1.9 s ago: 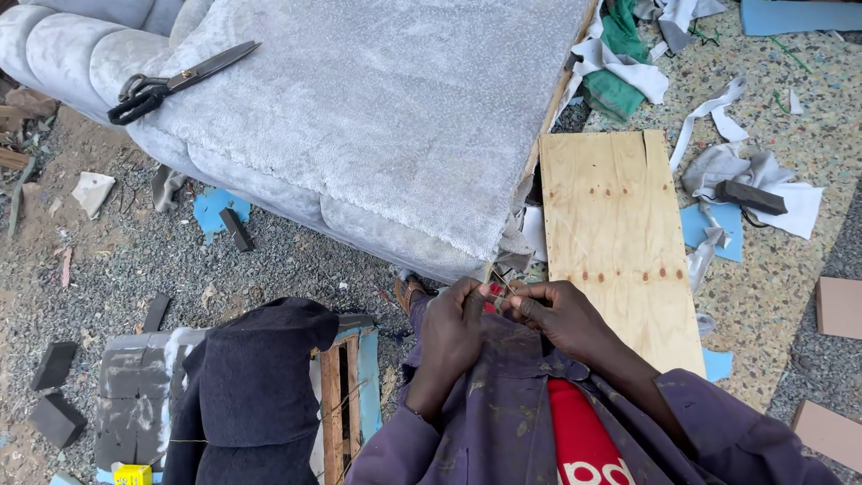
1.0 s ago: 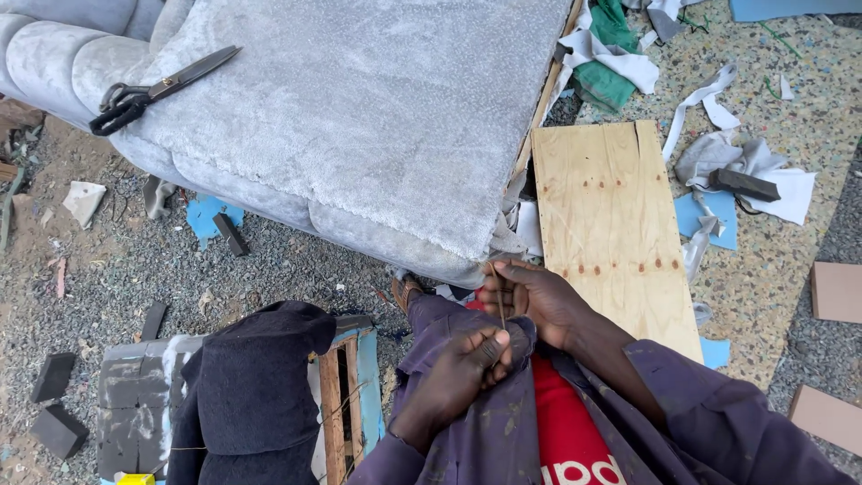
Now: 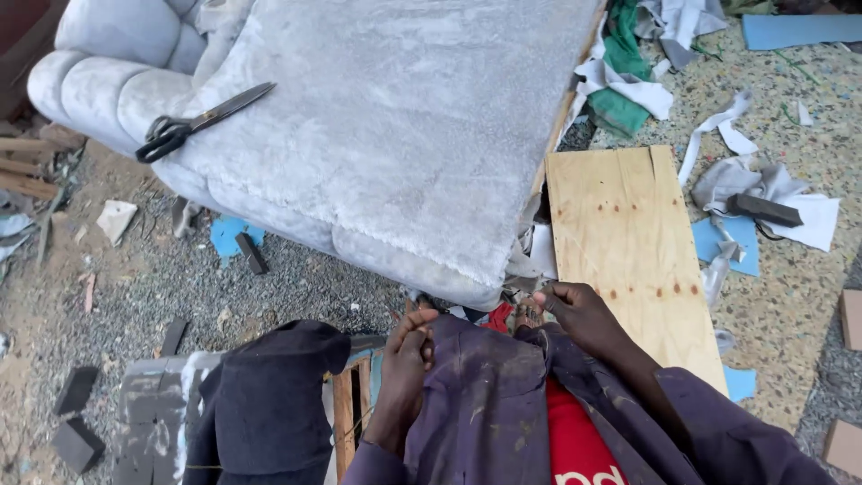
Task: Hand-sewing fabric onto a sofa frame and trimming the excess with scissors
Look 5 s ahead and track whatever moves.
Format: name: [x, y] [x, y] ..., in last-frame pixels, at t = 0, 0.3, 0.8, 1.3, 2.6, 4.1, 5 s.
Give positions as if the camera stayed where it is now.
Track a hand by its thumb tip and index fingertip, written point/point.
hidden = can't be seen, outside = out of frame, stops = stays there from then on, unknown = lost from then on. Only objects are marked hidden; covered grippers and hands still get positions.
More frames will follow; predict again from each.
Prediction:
curved sewing needle: [490, 320] [466, 302] [487, 301] hidden hidden hidden hidden
tan sewing thread: [519, 302] [522, 293] [498, 306] [542, 315] [532, 313] [517, 291] [507, 308]
left hand: [422, 327]/[437, 316] [443, 311]/[448, 307] [475, 306]/[482, 301] [475, 305]/[478, 304] [461, 316]/[464, 313] [470, 299]/[479, 293] [477, 309]/[477, 298]
right hand: [534, 293]/[541, 315] [534, 296]/[530, 301] [500, 299]/[502, 311] [536, 260]/[526, 276] [516, 279]/[508, 290] [506, 297]/[509, 289] [533, 296]/[520, 309]

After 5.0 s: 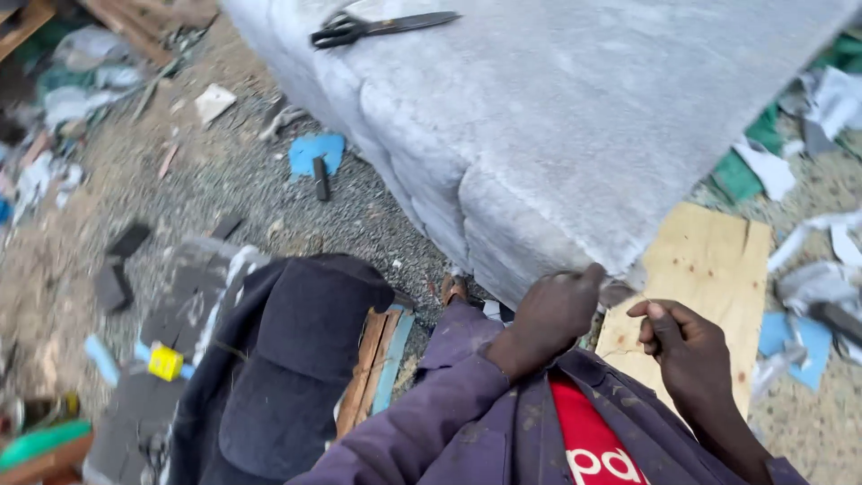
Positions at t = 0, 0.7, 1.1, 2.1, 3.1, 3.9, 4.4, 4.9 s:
tan sewing thread: [617, 310] [644, 305] [679, 321] [807, 402] outside [730, 387] [643, 347] [579, 317]
left hand: [585, 300]/[588, 290] [583, 300]/[577, 298] [617, 288]/[607, 292] [828, 402]/[816, 403] outside unknown
right hand: [650, 308]/[627, 317] [699, 322]/[675, 325] [724, 344]/[695, 356] [815, 415]/[785, 414] outside [811, 374]/[776, 379] [670, 380]/[655, 382] [589, 362]/[577, 360]

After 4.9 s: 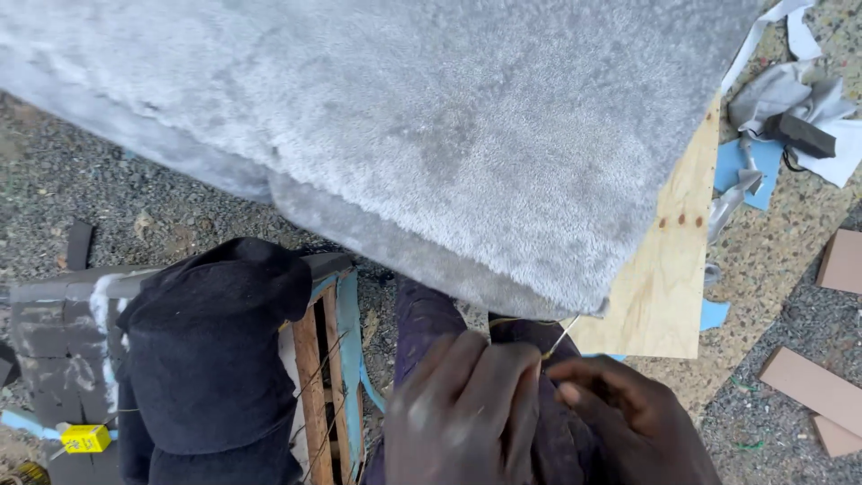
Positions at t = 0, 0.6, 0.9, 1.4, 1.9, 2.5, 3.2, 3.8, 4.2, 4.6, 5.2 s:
tan sewing thread: [545, 366] [547, 369] [549, 372] [551, 370] [550, 368] [551, 366] [554, 364] [552, 357] [568, 361] [612, 325] [573, 312]
left hand: [536, 359]/[530, 383] [546, 378]/[533, 371] [548, 379]/[535, 375] [548, 374]/[533, 376] [544, 371]/[527, 382] [550, 374]/[529, 386] [554, 378]/[535, 380] [493, 384]/[462, 321] [434, 434]/[430, 452] [560, 355]/[545, 344] [578, 332]/[557, 325]
right hand: [569, 393]/[551, 381] [553, 379]/[545, 357] [554, 377]/[547, 356] [555, 377]/[546, 359] [554, 378]/[545, 357] [557, 378]/[545, 357] [558, 375]/[545, 353] [590, 380]/[588, 380] [632, 393]/[620, 392] [655, 350]/[644, 324] [601, 299]/[584, 306]

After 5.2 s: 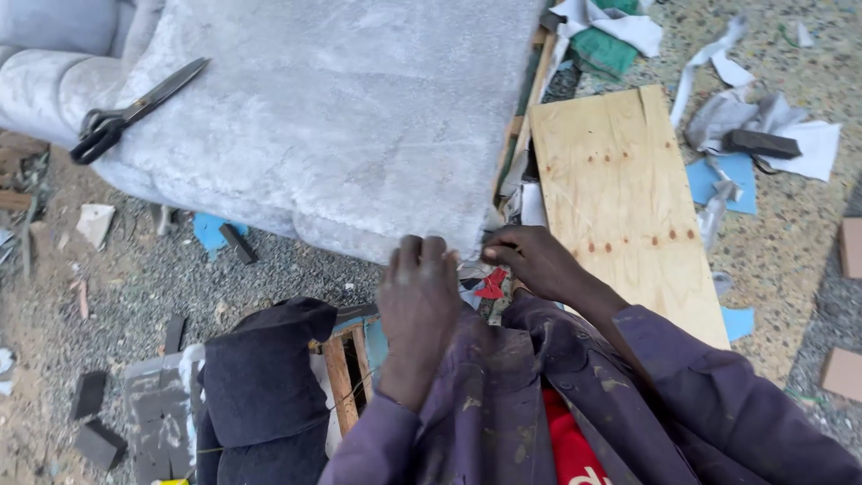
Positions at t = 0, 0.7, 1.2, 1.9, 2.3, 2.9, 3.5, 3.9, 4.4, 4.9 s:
curved sewing needle: hidden hidden [480, 311] [461, 274] [460, 269] hidden hidden hidden hidden hidden
tan sewing thread: [471, 261] [477, 280] [482, 296] [469, 310] [480, 316] [480, 306] [492, 310] [487, 302] [481, 291] [475, 280]
left hand: [448, 255]/[444, 258] [542, 259]/[552, 256] [495, 321]/[511, 335] [439, 286]/[449, 272] [448, 286]/[449, 281] [462, 280]/[461, 276] [486, 275]/[479, 267] [499, 254]/[494, 260] [499, 220]/[519, 221] [431, 254]/[445, 218]
right hand: [483, 248]/[481, 259] [565, 275]/[568, 284] [483, 282]/[468, 288] [503, 273]/[491, 287] [489, 282]/[477, 297] [491, 284]/[478, 289] [496, 300]/[477, 300] [495, 303]/[477, 308] [504, 277]/[495, 281] [487, 261]/[479, 267]

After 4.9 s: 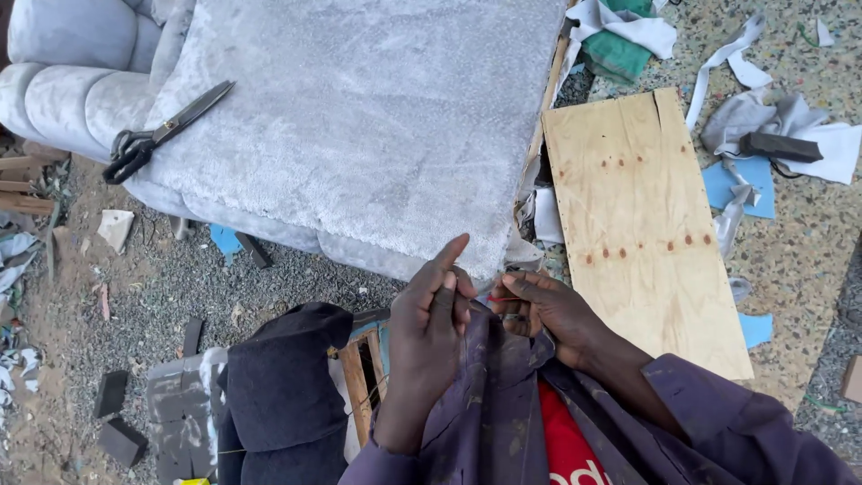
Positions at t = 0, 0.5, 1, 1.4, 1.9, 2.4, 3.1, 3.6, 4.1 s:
tan sewing thread: [496, 299] [499, 286] [509, 295] [508, 290] [508, 290] [501, 373] [446, 296] [494, 292] [522, 290]
left hand: [456, 278]/[468, 242] [473, 285]/[476, 291] [497, 293]/[496, 294] [504, 293]/[500, 285] [468, 279]/[490, 287] [474, 348]/[486, 358] [380, 256]/[389, 246] [374, 232]/[379, 239] [156, 187]/[162, 154]
right hand: [506, 278]/[498, 283] [520, 285]/[506, 293] [521, 289]/[511, 287] [528, 291]/[518, 279] [526, 290]/[498, 306] [513, 290]/[503, 300] [536, 258]/[518, 282] [519, 280]/[516, 309] [573, 239]/[554, 250]

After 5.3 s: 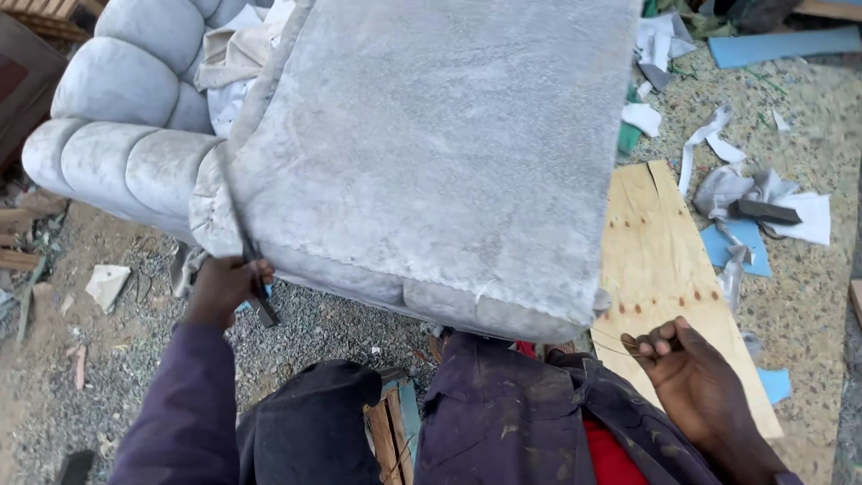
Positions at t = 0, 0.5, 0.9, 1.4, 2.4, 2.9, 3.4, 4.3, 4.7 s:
large black-handled scissors: [242, 232] [490, 414] [566, 362] [574, 360] [512, 347] [368, 333] [384, 334] [305, 333] [272, 310]
tan sewing thread: [613, 349] [647, 366] [647, 372] [641, 375] hidden hidden hidden hidden hidden
left hand: [253, 267]/[260, 268] outside/[455, 464] [549, 438]/[544, 434] [559, 429]/[563, 425] [491, 295]/[500, 302] [397, 294]/[392, 319] [406, 298]/[400, 320] [282, 291]/[310, 305] [271, 273]/[286, 294]
right hand: [680, 323]/[678, 341] [715, 341]/[711, 354] [719, 352]/[719, 366] [706, 373]/[722, 378] [562, 361]/[546, 336] [531, 311]/[534, 269] [535, 314]/[535, 272] [388, 288]/[371, 254] [338, 261]/[340, 250]

